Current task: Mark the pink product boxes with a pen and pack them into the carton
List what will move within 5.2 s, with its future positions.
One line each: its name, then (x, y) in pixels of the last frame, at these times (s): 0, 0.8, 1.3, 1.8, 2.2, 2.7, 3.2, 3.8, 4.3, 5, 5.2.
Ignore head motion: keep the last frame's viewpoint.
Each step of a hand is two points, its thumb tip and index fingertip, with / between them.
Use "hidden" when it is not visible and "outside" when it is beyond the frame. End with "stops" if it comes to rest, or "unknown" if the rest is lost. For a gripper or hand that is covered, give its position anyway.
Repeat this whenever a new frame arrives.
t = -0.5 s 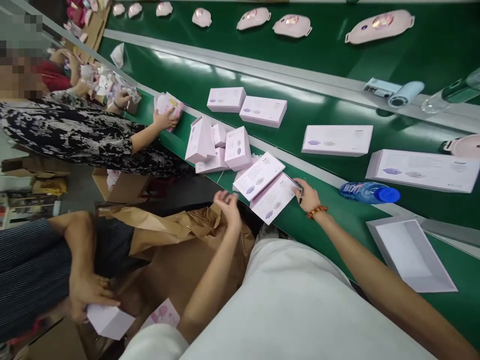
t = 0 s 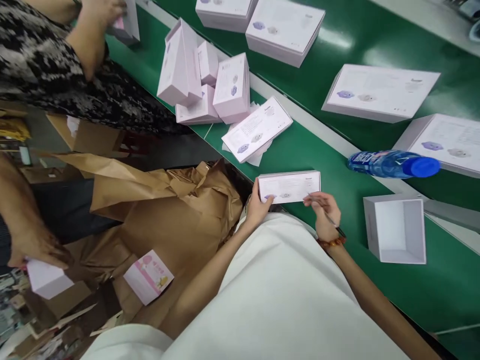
pale pink product box: (289, 187) (290, 188) (290, 188) (290, 194) (196, 103) (187, 73) (182, 63) stops
pale pink product box: (257, 130) (257, 130) (257, 130) (257, 130) (257, 130) (257, 130) (257, 130) (252, 132) (280, 186) (284, 193) (284, 193)
thin pen: (330, 219) (312, 212) (311, 211) (353, 216) (374, 201) (336, 205) (350, 211) (349, 191) (314, 186) (315, 210) (310, 212)
left hand: (271, 197)/(257, 177) (274, 196)/(259, 178) (274, 197)/(259, 178) (278, 209)/(259, 198) (190, 136)/(182, 135) (179, 86)/(191, 97) (148, 106)/(159, 109) (238, 151)/(227, 145) (261, 190)/(247, 176) (273, 199)/(255, 181) (274, 199)/(255, 181)
right hand: (312, 198)/(308, 197) (286, 200)/(290, 205) (285, 200)/(290, 205) (323, 188)/(329, 195) (347, 176)/(346, 185) (300, 183)/(302, 190) (311, 188)/(316, 195) (323, 162)/(309, 170) (305, 170)/(303, 167) (283, 202)/(289, 205) (282, 206)/(288, 209)

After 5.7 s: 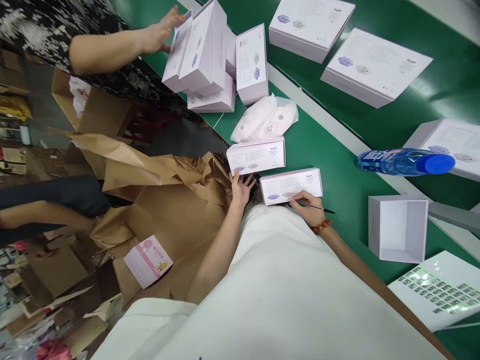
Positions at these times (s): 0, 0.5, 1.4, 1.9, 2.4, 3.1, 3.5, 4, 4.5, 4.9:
pale pink product box: (291, 186) (291, 185) (299, 198) (105, 42) (138, 51) (165, 59) stops
pale pink product box: (257, 156) (255, 158) (255, 158) (255, 158) (255, 158) (254, 157) (296, 181) stops
thin pen: (315, 207) (313, 207) hidden hidden (336, 180) (316, 189) (326, 201) (321, 205) stops
left hand: (236, 167)/(233, 167) (274, 199)/(263, 182) (272, 211)/(259, 182) (110, 75)/(118, 79) unknown

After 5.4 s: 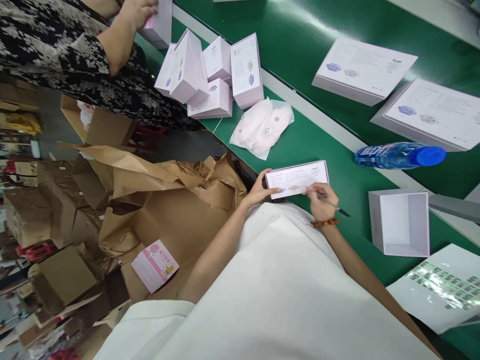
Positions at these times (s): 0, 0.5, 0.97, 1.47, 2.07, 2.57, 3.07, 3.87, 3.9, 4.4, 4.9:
pale pink product box: (297, 179) (290, 178) (210, 87) (208, 76) (205, 62) stops
pale pink two-piece box: (399, 223) (399, 223) (399, 223) (399, 223) (399, 223) (375, 188) (317, 163) (291, 167) (288, 169) (275, 176) (289, 205)
thin pen: (331, 204) (328, 191) (322, 188) (317, 197) (346, 202) stops
left hand: (282, 192)/(272, 170) (275, 195)/(258, 165) (198, 100)/(206, 106) unknown
right hand: (311, 185)/(309, 187) (319, 172)/(318, 173) (309, 171)/(308, 173) (310, 184)/(305, 186) (359, 194)/(360, 196) (363, 209)/(348, 203) (396, 160)/(377, 149) (330, 170)/(323, 151) (324, 169)/(320, 151) (275, 205)/(302, 160) (291, 221)/(314, 185)

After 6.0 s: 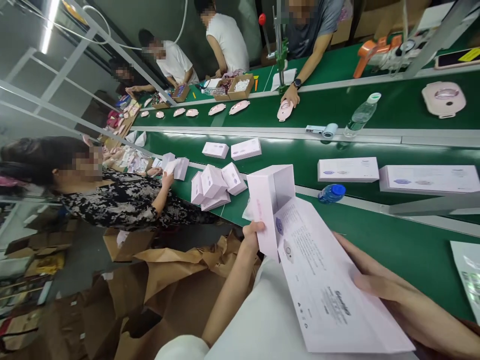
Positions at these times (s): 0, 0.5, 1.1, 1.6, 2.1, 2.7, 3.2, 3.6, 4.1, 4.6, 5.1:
pale pink two-piece box: (323, 265) (332, 279) (310, 259) (307, 230) (285, 250) (318, 273) (322, 276) (322, 277) (324, 278) (326, 261) (275, 231)
thin pen: (337, 236) (337, 236) hidden hidden (325, 228) (363, 256) (375, 262) (375, 262) (380, 265) (388, 279) (335, 231)
left hand: (265, 229)/(275, 212) (286, 237)/(287, 208) (254, 219)/(270, 212) (278, 227)/(298, 222) (260, 255)/(275, 238) (295, 278)/(299, 250) (305, 288)/(313, 252) (306, 286)/(314, 251) (309, 288)/(314, 248) (308, 262)/(296, 228) (273, 239)/(263, 223)
right hand: (339, 261)/(319, 229) (339, 269)/(324, 234) (330, 249)/(309, 243) (325, 270)/(315, 260) (318, 232)/(326, 233) (307, 255)/(321, 260) (314, 242)/(346, 275) (316, 242)/(346, 275) (318, 244)/(348, 278) (337, 236)/(337, 228) (324, 231)/(326, 229)

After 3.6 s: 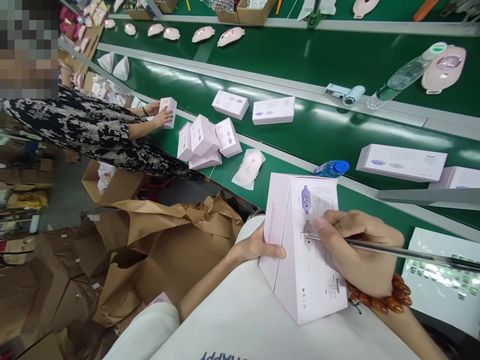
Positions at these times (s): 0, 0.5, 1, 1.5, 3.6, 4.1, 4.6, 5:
pale pink two-piece box: (304, 247) (304, 247) (309, 233) (266, 200) hidden hidden hidden (197, 140)
pink box with cartoon lid: (161, 299) (161, 299) (161, 299) (161, 299) hidden (171, 337) (188, 297) (194, 263)
thin pen: (390, 250) (392, 253) (364, 255) (319, 206) hidden hidden hidden hidden
left hand: (288, 255)/(299, 222) (291, 258)/(300, 220) (293, 232)/(285, 198) (259, 206)/(251, 189) unknown
right hand: (315, 218)/(338, 253) (316, 220)/(338, 256) (328, 211)/(327, 203) (308, 204)/(310, 202) unknown

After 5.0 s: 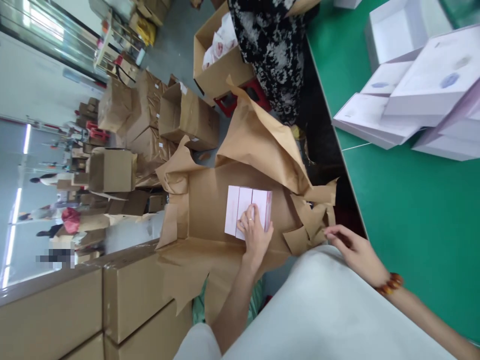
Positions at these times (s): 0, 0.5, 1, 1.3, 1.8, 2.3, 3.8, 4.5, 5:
pink box with cartoon lid: (253, 212) (284, 237) outside outside outside outside hidden hidden outside
thin pen: hidden outside outside outside outside outside outside (457, 321) outside
left hand: (268, 221)/(256, 202) (274, 251)/(260, 216) outside/(475, 346) outside/(471, 314) outside/(455, 307) outside outside unknown
right hand: (324, 232)/(324, 236) (346, 262)/(315, 235) outside outside outside outside unknown

